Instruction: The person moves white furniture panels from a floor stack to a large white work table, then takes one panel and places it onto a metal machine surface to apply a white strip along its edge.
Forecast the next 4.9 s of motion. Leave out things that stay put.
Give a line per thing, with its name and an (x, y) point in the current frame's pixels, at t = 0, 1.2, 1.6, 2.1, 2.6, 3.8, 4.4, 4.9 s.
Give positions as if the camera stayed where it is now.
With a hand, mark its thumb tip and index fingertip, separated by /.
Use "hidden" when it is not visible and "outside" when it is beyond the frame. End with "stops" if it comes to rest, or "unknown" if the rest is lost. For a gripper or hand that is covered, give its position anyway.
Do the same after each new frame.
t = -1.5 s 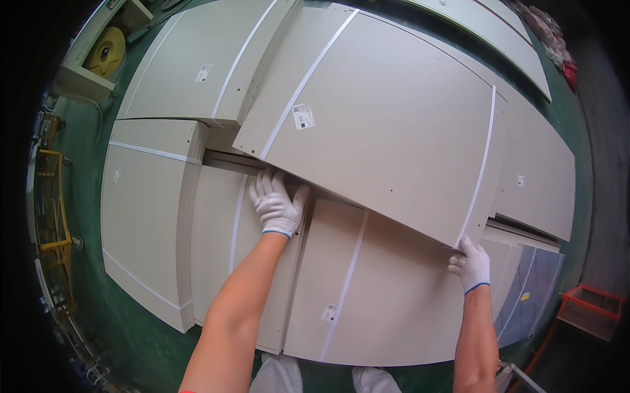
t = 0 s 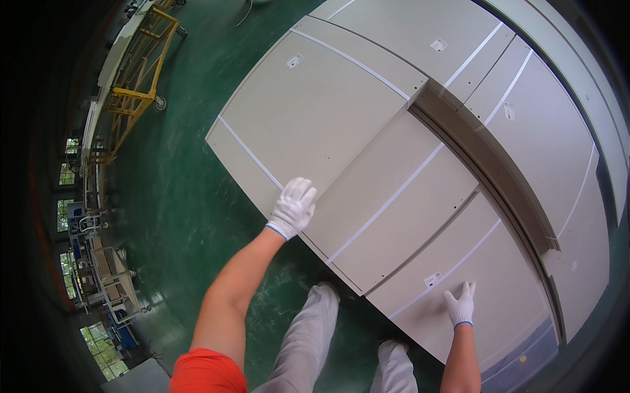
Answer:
thin strapped bundle of beige panels: (310, 123) (373, 180) (425, 271) (449, 293) (454, 299) (523, 322) (546, 303) (575, 261)
left hand: (312, 206)/(314, 190) (352, 280)/(336, 273) (439, 327)/(431, 324) (457, 312)/(462, 299) (410, 261)/(397, 250) (500, 337)/(495, 342) (545, 290)/(545, 287) (541, 278)/(557, 274)
right hand: (445, 293)/(467, 282) (331, 378)/(339, 371) (376, 374)/(381, 365) (427, 353)/(433, 349) (436, 340)/(432, 343) (499, 368)/(502, 379) (524, 348)/(521, 346) (557, 307)/(553, 307)

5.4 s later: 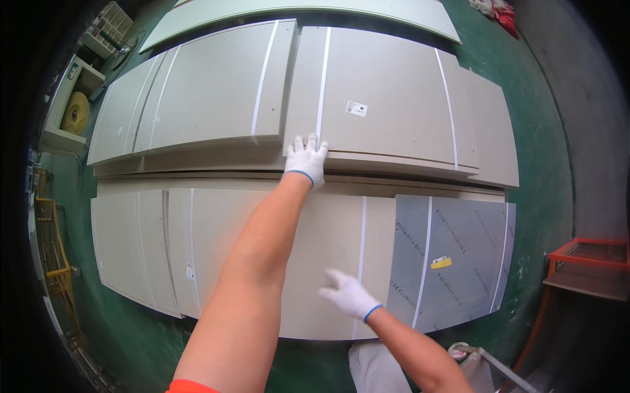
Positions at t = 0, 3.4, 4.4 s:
thin strapped bundle of beige panels: (379, 98) (396, 79) (396, 79)

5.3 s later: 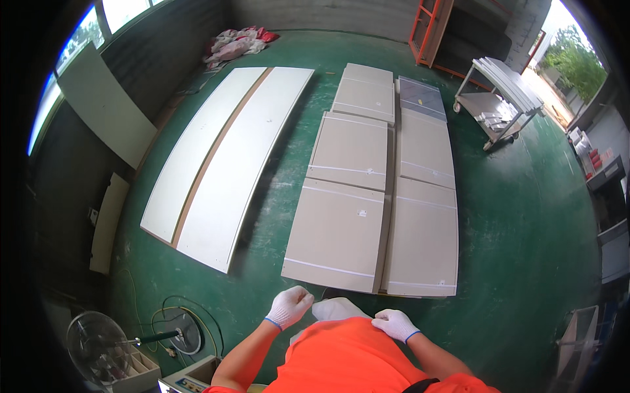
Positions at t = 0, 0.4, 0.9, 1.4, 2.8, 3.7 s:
left hand: (311, 298)/(306, 301) (283, 257)/(281, 259) (207, 177)/(206, 182) (286, 113)/(285, 116) (351, 86)/(353, 83) (345, 84)/(344, 86)
right hand: (375, 323)/(377, 318) (336, 279)/(344, 278) (280, 220)/(283, 227) (291, 231)/(289, 232) (342, 103)/(343, 112) (337, 107)/(334, 110)

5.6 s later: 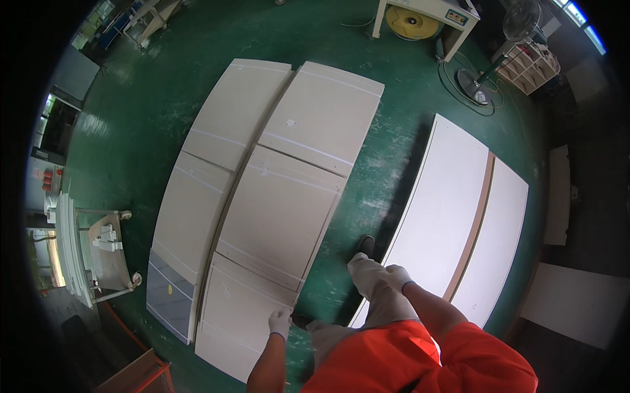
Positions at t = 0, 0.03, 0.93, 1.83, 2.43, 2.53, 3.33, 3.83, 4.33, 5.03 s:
left hand: (288, 310)/(289, 311) (285, 307)/(286, 309) (343, 138)/(337, 140) (348, 48)/(348, 54) outside (285, 1)/outside outside outside outside outside
right hand: (379, 273)/(386, 272) (383, 270)/(390, 269) (478, 163)/(483, 163) (426, 18)/(425, 18) outside outside outside outside outside outside

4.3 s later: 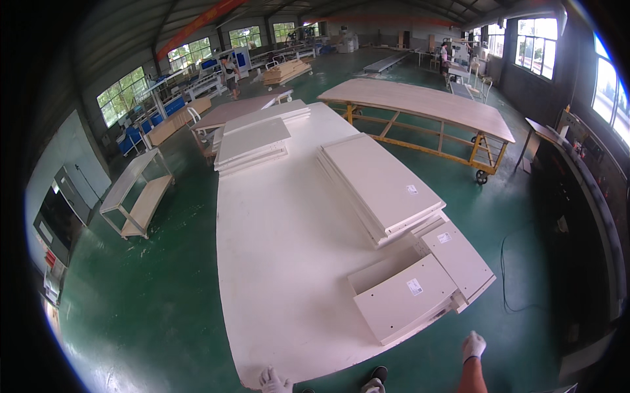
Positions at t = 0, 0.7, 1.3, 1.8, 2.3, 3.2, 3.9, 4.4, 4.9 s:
yellow wheeled work table with white top: (305, 221) (306, 228) (291, 240) (297, 223) (315, 205) (363, 221) (371, 225) (329, 222) (343, 254)
left hand: (291, 377)/(274, 364) (242, 342)/(230, 351) (239, 340)/(243, 351) (307, 366)/(310, 373) (272, 269)/(288, 268) (290, 252)/(305, 248) (288, 290)/(307, 292) (285, 320)/(286, 323) (321, 364)/(319, 365)
right hand: (474, 332)/(470, 338) (380, 367)/(376, 368) (350, 360)/(349, 364) (376, 360)/(396, 350) (312, 309)/(328, 292) (361, 312)/(371, 289) (410, 321)/(416, 298) (342, 336)/(366, 330) (361, 368)/(370, 366)

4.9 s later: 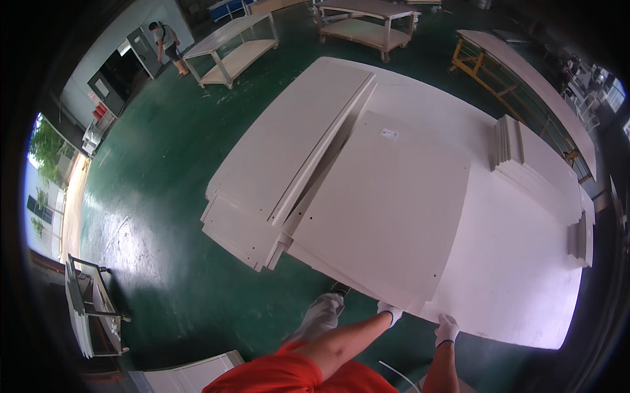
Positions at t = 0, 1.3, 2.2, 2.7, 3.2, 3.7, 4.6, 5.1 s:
yellow wheeled work table with white top: (453, 192) (440, 216) stops
long white panels: (290, 138) (281, 196) (267, 262) (420, 331) (500, 368) (517, 309) (518, 328) (518, 328)
long white panels with label: (239, 234) (239, 234) (239, 234) (239, 234) (239, 234) (239, 234) (239, 255) (237, 383)
left hand: (401, 293)/(392, 292) (229, 265)/(221, 260) (215, 281)/(224, 284) (365, 330)/(349, 319) (469, 362)/(454, 351) (365, 385)/(362, 389) (209, 309)/(211, 312) outside
right hand: (438, 311)/(442, 311) (276, 291)/(298, 279) (299, 323)/(313, 329) outside outside (498, 346)/(494, 347) (282, 351)/(295, 352) outside

